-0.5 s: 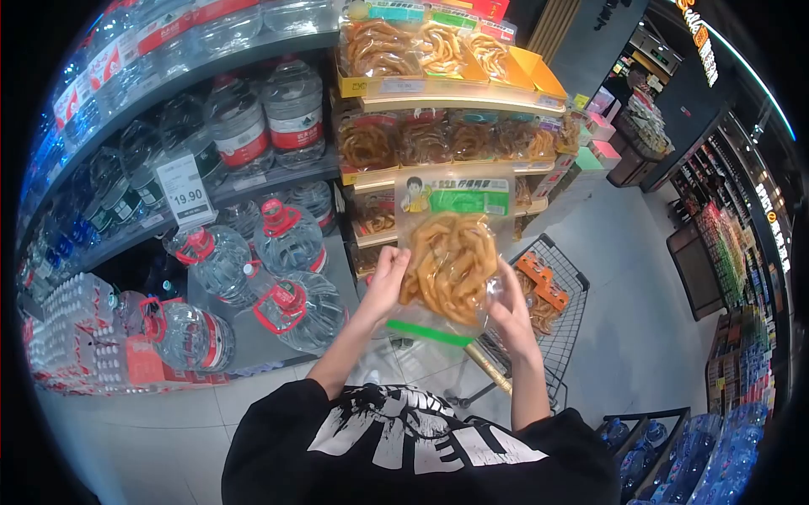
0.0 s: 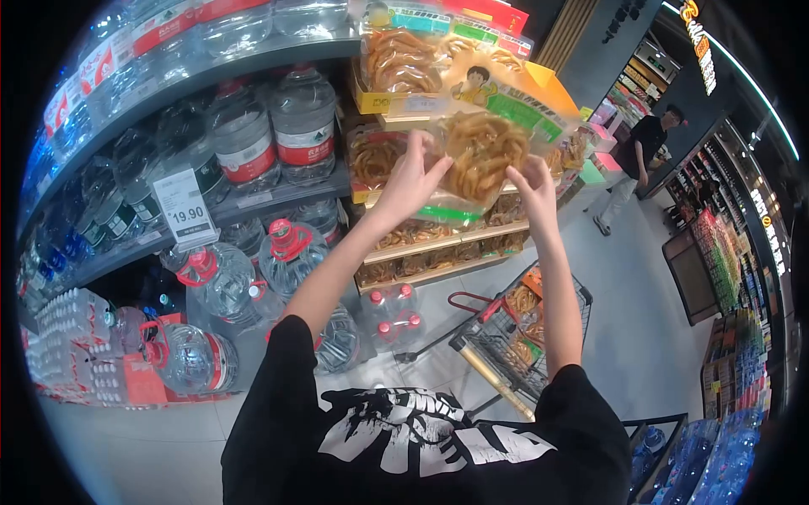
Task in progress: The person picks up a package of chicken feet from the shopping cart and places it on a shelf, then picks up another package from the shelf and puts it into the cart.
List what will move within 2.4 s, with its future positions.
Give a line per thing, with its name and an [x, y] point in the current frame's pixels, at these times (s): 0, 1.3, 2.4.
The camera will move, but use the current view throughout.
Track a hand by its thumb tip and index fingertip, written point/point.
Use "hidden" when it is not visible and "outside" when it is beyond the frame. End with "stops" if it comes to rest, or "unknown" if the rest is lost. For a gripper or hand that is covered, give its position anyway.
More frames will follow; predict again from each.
clear chicken feet package with green label: [485, 148] [466, 56] [489, 70]
left hand: [448, 161]/[428, 144] [463, 101]/[468, 94] [502, 287]/[506, 276]
right hand: [509, 169]/[517, 157] [480, 55]/[489, 44] [553, 324]/[557, 318]

